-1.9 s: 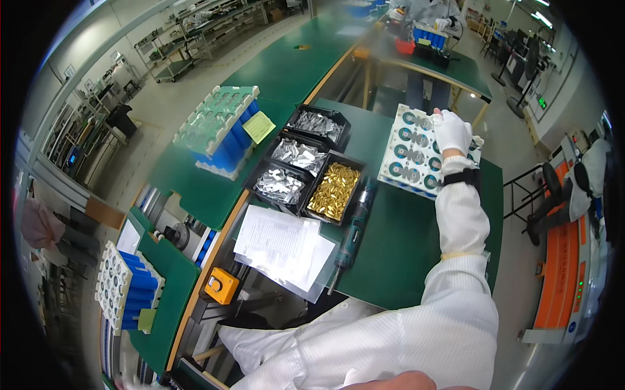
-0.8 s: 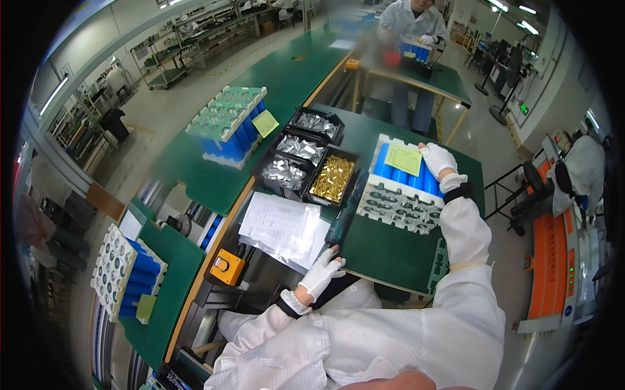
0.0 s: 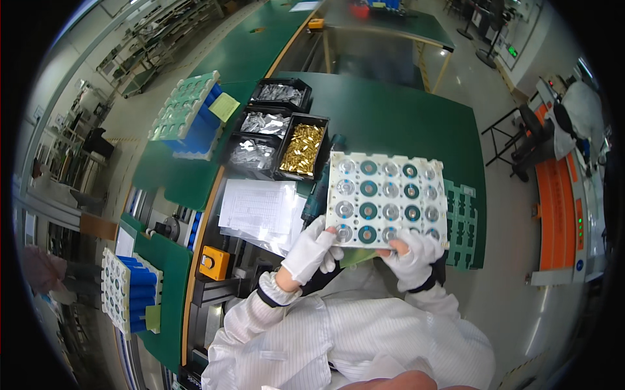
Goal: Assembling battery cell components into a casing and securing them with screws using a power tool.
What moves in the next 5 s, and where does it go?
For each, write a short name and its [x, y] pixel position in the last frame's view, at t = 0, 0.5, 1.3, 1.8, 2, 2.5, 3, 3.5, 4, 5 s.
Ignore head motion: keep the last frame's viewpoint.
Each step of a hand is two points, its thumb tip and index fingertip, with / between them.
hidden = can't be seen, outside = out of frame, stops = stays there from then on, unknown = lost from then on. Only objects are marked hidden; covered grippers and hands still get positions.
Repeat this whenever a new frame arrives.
blue battery pack in white casing: [388, 203] [395, 190] [391, 190] [401, 193] [398, 190] [390, 193] [393, 189] [384, 197] stops
green perforated cover plate: [461, 224] [451, 227] [515, 171] [401, 177] [401, 177] [392, 186] [396, 184] [388, 189] stops
left hand: [333, 226]/[338, 227] [351, 215]/[352, 207] [357, 212]/[358, 203] [362, 201]/[338, 174] [356, 202]/[344, 177] [355, 201]/[344, 179] [359, 201]/[353, 185] [254, 151]/[250, 143] [279, 127]/[281, 122] [302, 151]/[311, 155]
right hand: [378, 246]/[394, 241] [473, 197]/[487, 188] [554, 179]/[549, 173] [453, 195]/[457, 178] [473, 200]/[472, 183] [432, 153]/[425, 127] [425, 163]/[418, 141] [299, 189]/[295, 180] [302, 199]/[303, 191] [321, 145]/[306, 142]

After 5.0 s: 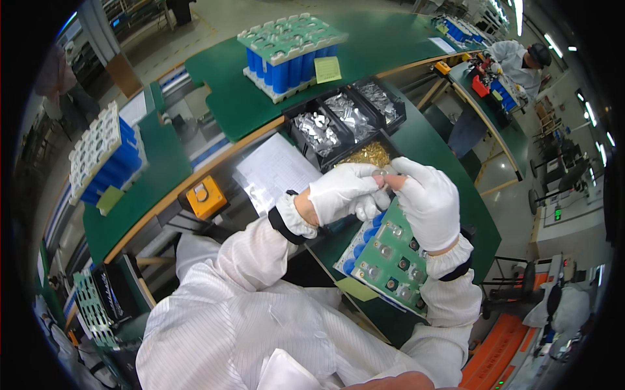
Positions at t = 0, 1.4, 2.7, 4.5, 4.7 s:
left hand: [381, 176]/[383, 184] [380, 209]/[384, 204] [393, 230]/[392, 234] [346, 175]/[348, 169] [348, 153]/[349, 148]
right hand: [403, 188]/[397, 176] [414, 210]/[414, 204] [397, 230]/[403, 221] [389, 247]/[391, 243] [390, 244]/[391, 238]

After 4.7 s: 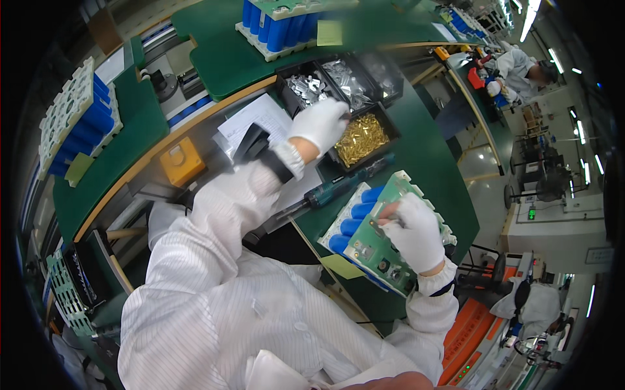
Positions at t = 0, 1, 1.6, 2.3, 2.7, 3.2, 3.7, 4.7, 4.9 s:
left hand: [344, 122]/[345, 116] [382, 95]/[382, 91] [351, 180]/[358, 176] [358, 149]/[364, 147] [370, 135]/[371, 136] [409, 183]/[407, 192] [360, 173]/[372, 165] [371, 173]/[374, 174] [377, 180]/[379, 187]
right hand: [386, 223]/[388, 218] [403, 278]/[412, 276] [377, 250]/[374, 244] [383, 223]/[387, 215] [397, 210]/[400, 203] [407, 194]/[408, 179] [409, 186]/[409, 179] [406, 183]/[409, 181] [406, 183]/[412, 183]

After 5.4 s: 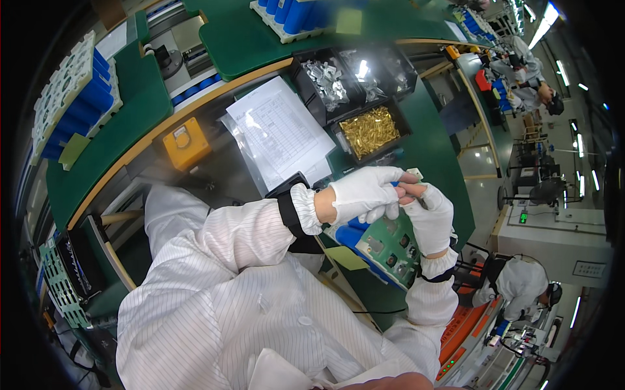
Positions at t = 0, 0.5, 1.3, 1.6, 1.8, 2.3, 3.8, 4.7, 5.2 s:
left hand: [402, 193]/[412, 183] [376, 180]/[384, 172] [390, 185]/[391, 185] [389, 183]/[390, 183] [388, 183]/[388, 180] [393, 186]/[388, 191] [367, 133]/[362, 129] [386, 213]/[386, 211] [322, 193]/[325, 183]
right hand: [401, 198]/[403, 188] [410, 202]/[412, 197] [402, 197]/[412, 198] [407, 200]/[409, 193] [407, 203]/[407, 197] [406, 197]/[413, 196] [404, 209]/[407, 215] [393, 221]/[403, 215] [375, 239]/[384, 238]

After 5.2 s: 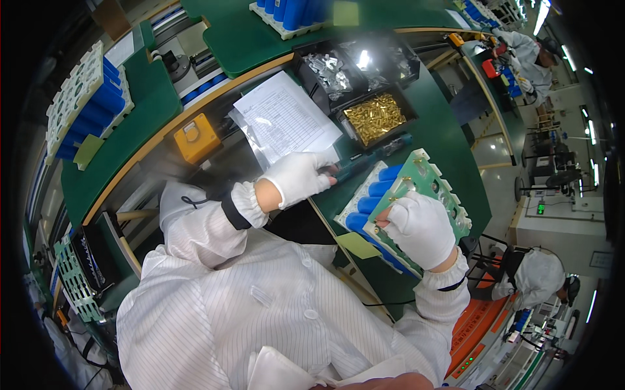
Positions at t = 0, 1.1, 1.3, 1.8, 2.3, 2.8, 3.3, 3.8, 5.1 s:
teal electric screwdriver: [369, 159] [369, 160] [401, 146] [537, 152] [522, 143] [521, 152] [526, 159] [515, 153] [520, 148]
left hand: [329, 179]/[332, 169] [338, 188]/[327, 196] [347, 195]/[335, 195] [394, 186]/[390, 165] [391, 198]/[391, 195] [390, 196]/[390, 196] [391, 197]/[393, 198] [425, 187]/[424, 163] [392, 197]/[389, 190]
right hand: [384, 223]/[393, 220] [416, 196]/[419, 203] [447, 176]/[432, 177] [544, 151]/[529, 127] [520, 134]/[514, 125] [531, 174]/[510, 122] [517, 157]/[519, 126] [544, 168]/[528, 130] [510, 138]/[502, 127]

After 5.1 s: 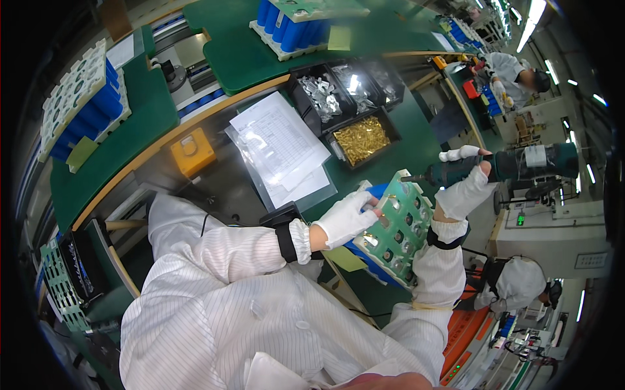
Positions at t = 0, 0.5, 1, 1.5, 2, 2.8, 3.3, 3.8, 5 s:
teal electric screwdriver: [496, 167] [497, 160] [498, 167] [509, 181] [498, 175] [497, 188] [495, 188] [493, 207] [388, 159]
left hand: [378, 214]/[375, 207] [379, 212]/[376, 205] [380, 213]/[377, 206] [379, 213]/[376, 208] [376, 212]/[375, 209] [377, 211]/[375, 208] [377, 211]/[374, 207] [376, 212]/[374, 207] [358, 206]/[348, 188]
right hand: [486, 159]/[480, 149] [503, 178]/[479, 143] [489, 171]/[481, 148] [506, 192]/[497, 160] [491, 189]/[480, 157] [491, 206]/[472, 172] [484, 209]/[467, 169] [476, 237]/[458, 190] [420, 181]/[416, 175]

